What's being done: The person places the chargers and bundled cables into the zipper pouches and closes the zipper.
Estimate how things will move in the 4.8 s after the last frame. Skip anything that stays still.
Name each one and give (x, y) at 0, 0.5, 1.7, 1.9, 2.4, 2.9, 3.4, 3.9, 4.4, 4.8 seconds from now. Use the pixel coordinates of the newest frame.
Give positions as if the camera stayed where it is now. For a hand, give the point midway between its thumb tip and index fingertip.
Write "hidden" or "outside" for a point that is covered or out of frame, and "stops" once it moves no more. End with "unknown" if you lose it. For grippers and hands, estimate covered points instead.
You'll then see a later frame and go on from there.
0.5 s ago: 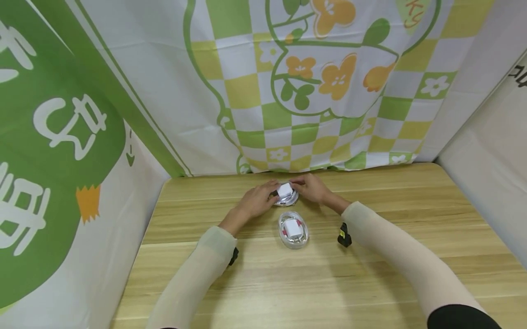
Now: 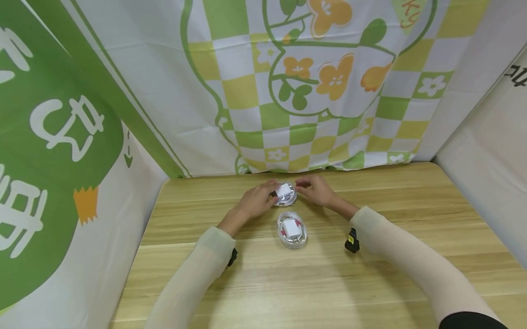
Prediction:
right hand: (288, 185) (290, 196) (284, 203) (285, 203) (286, 202) (287, 201) (288, 201) (292, 198) (294, 191) (293, 190)

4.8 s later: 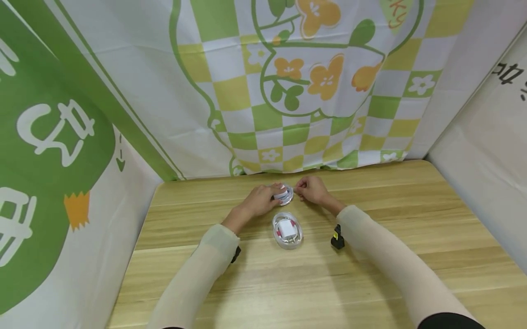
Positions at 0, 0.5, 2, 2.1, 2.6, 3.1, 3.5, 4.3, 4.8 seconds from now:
right hand: (288, 190) (287, 192) (282, 202) (282, 202) (286, 198) (286, 193) (285, 189) (284, 189) (285, 194)

